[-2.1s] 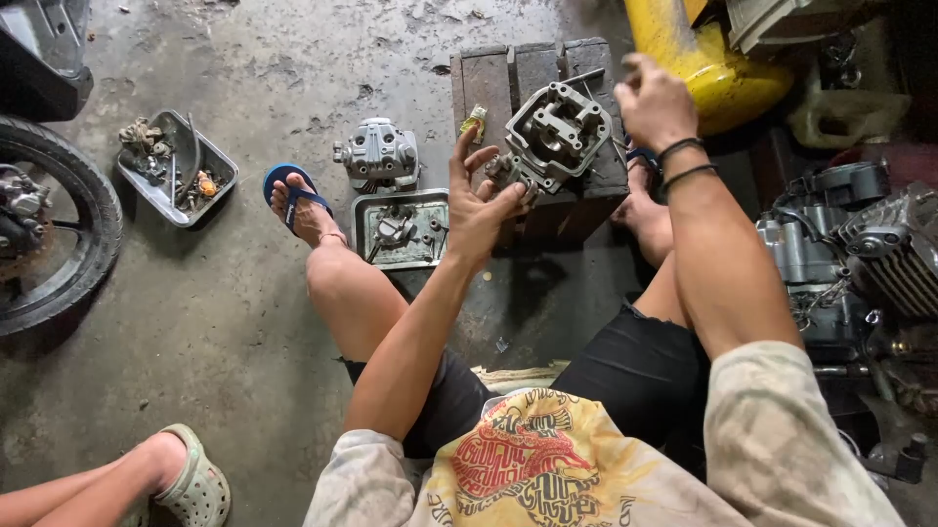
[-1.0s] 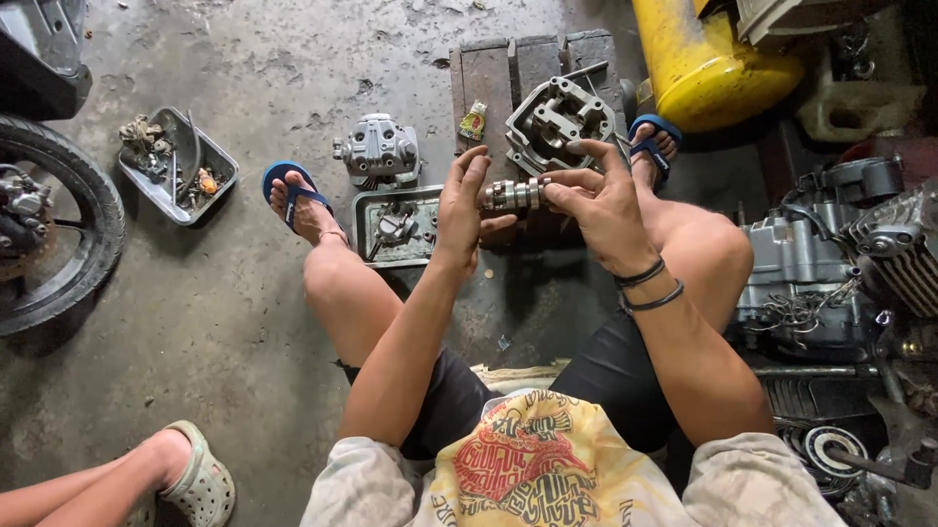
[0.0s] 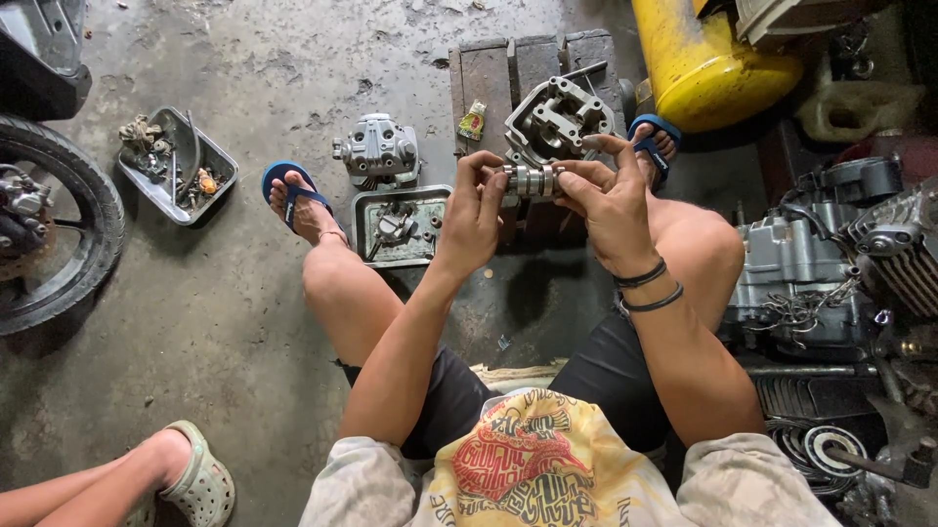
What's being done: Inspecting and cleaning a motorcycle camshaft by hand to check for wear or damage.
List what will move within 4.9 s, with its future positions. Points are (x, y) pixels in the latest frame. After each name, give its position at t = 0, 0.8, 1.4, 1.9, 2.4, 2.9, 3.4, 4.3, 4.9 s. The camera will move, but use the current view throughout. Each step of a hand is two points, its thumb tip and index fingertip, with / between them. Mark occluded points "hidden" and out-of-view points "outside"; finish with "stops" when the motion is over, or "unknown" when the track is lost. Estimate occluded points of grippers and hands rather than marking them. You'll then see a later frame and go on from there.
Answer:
steel motorcycle camshaft: (529, 180) (526, 185) (518, 190) (512, 197) (505, 198) stops
left hand: (496, 177)/(498, 163) (499, 172)/(501, 167) (487, 166)/(491, 170) (498, 167)/(492, 174) (497, 165)/(488, 175) (494, 165)/(487, 177) stops
right hand: (565, 175)/(588, 141) (559, 178)/(579, 144) (548, 184)/(556, 147) (506, 218)/(510, 174) (510, 211)/(504, 177) (514, 219)/(505, 187) (516, 211)/(506, 182) (517, 218)/(506, 189) (508, 218)/(500, 185)

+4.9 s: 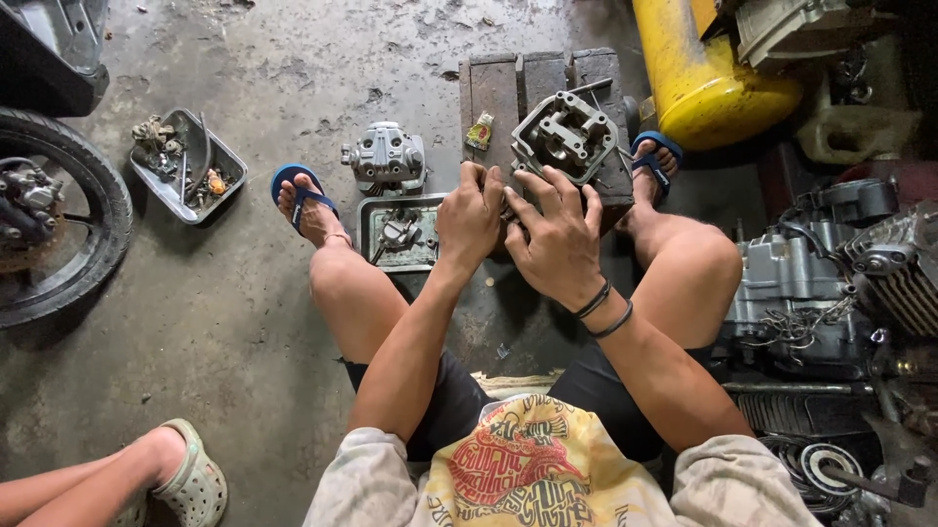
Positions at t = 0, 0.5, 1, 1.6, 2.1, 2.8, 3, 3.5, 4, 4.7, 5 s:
steel motorcycle camshaft: (506, 211) (509, 208) (504, 209) (503, 208) (507, 204) (514, 201) (515, 204) (511, 213) (524, 203) stops
left hand: (501, 172)/(488, 186) (505, 173)/(490, 188) (501, 171)/(488, 185) (497, 171)/(484, 183) (503, 172)/(489, 185) (505, 170)/(496, 183) (492, 170)/(493, 179) (483, 168)/(488, 177) (511, 183)/(508, 177) (525, 217)/(520, 182) (525, 216)/(520, 182)
right hand: (513, 226)/(507, 193) (513, 217)/(507, 187) (513, 227)/(505, 191) (511, 227)/(504, 194) (514, 214)/(509, 186) (527, 203)/(518, 178) (562, 190)/(561, 144) (540, 202)/(536, 175) (552, 189)/(545, 169) (575, 184)/(577, 158) (567, 186)/(568, 156)

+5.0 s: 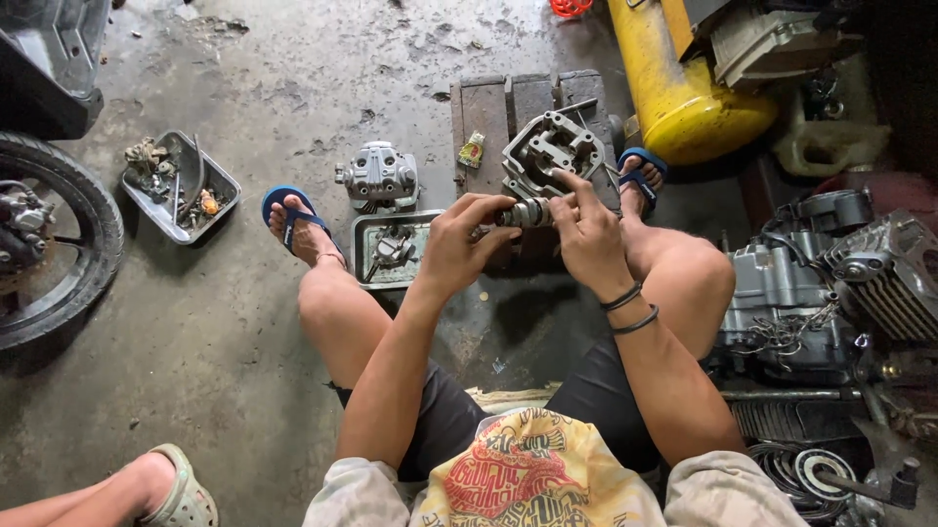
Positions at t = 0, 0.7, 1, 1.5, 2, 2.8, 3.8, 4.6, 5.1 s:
steel motorcycle camshaft: (522, 215) (502, 211) (498, 206) (493, 202) (495, 206) (498, 204) (502, 206) (359, 179) (341, 193)
left hand: (518, 231)/(512, 198) (514, 225)/(486, 209) (510, 219)/(482, 206) (508, 216)/(478, 204) (510, 218)/(483, 208) (510, 217)/(485, 207) (508, 220)/(483, 211) (354, 204)/(313, 206) (333, 216)/(296, 222)
right hand: (557, 202)/(557, 172) (528, 233)/(512, 197) (527, 232)/(511, 196) (525, 235)/(506, 196) (527, 231)/(509, 193) (531, 229)/(508, 191) (522, 224)/(516, 179) (587, 177)/(590, 133) (417, 172)/(413, 135)

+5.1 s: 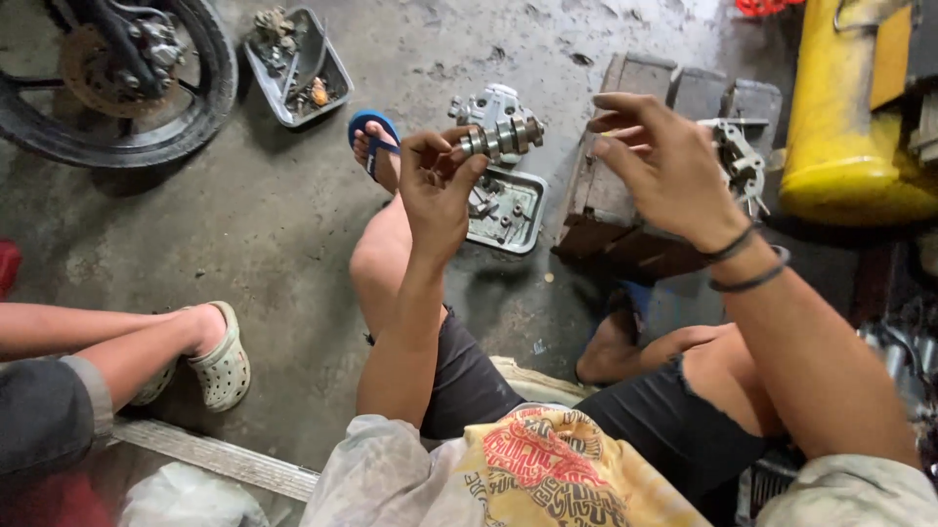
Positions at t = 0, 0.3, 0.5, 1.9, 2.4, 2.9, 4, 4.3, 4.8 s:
steel motorcycle camshaft: (500, 139) (437, 141) (322, 158) (197, 363) (181, 412) (194, 458) (280, 213) (336, 174) (278, 196)
left hand: (482, 159)/(447, 152) (419, 162)/(385, 166) (314, 174)/(278, 181) (179, 387)/(177, 404) (152, 467)/(168, 470) (174, 494)/(195, 493) (254, 231)/(263, 221) (317, 191)/(325, 189) (265, 223)/(267, 209)
right hand: (592, 145)/(598, 104) (476, 119)/(468, 83) (352, 131)/(339, 90) (214, 334)/(181, 319) (182, 373)/(155, 366) (182, 434)/(156, 428) (289, 190)/(271, 153) (336, 144)/(328, 113) (274, 165)/(263, 140)

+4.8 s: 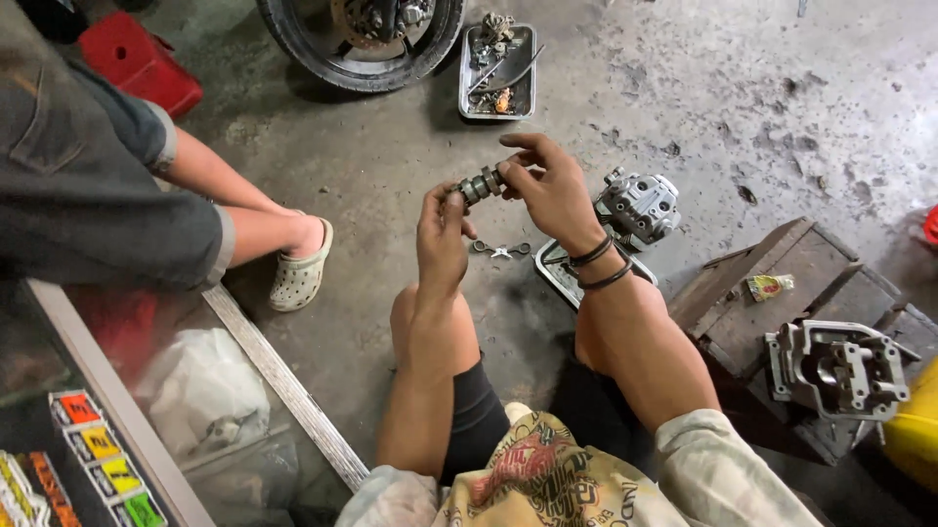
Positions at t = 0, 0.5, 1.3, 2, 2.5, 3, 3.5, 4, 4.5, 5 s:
steel motorcycle camshaft: (482, 184) (542, 66) (441, 107) (471, 92) (479, 93) (610, 46) (632, 56) (575, 57) stops
dirty brown rag: (495, 29) hidden hidden hidden (619, 56) (687, 89) (690, 85) (617, 93) (580, 112) (587, 109)
left hand: (456, 198)/(458, 187) (511, 84)/(517, 73) (429, 111)/(434, 111) (457, 98)/(461, 97) (467, 98)/(469, 100) (583, 63)/(589, 54) (603, 71)/(612, 61) (554, 78)/(566, 68) (556, 83)/(567, 69) (560, 83)/(572, 73)
right hand: (504, 163)/(505, 140) (565, 47)/(594, 61) unknown

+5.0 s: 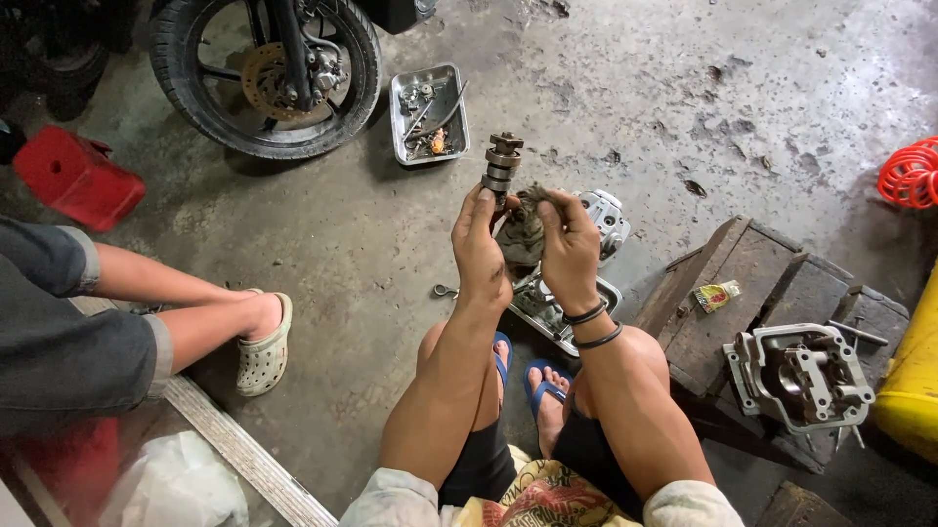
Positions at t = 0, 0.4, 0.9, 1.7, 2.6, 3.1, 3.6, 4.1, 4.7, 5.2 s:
steel motorcycle camshaft: (501, 165) (492, 164) (502, 166) (568, 194) (566, 196) (554, 201) (555, 198) (564, 198) (551, 192) (569, 190)
dirty brown rag: (523, 225) (509, 234) (534, 228) (585, 223) (580, 224) (575, 225) (572, 229) (568, 232) (558, 231) (574, 220)
left hand: (485, 198)/(498, 180) (480, 198)/(488, 179) (487, 195)/(496, 178) (564, 219)/(541, 203) (561, 217)/(541, 201) (529, 207)/(534, 211) (523, 207)/(531, 216) (532, 210)/(534, 221) (520, 203)/(525, 213) (560, 224)/(561, 212)
right hand: (544, 204)/(543, 194) (521, 221)/(516, 199) (568, 194)/(555, 202) (589, 191)/(570, 198) (577, 197)/(559, 184) (563, 210)/(557, 208) (569, 204)/(555, 226) (556, 203)/(544, 221) (551, 211)/(543, 215) (581, 200)/(554, 206)

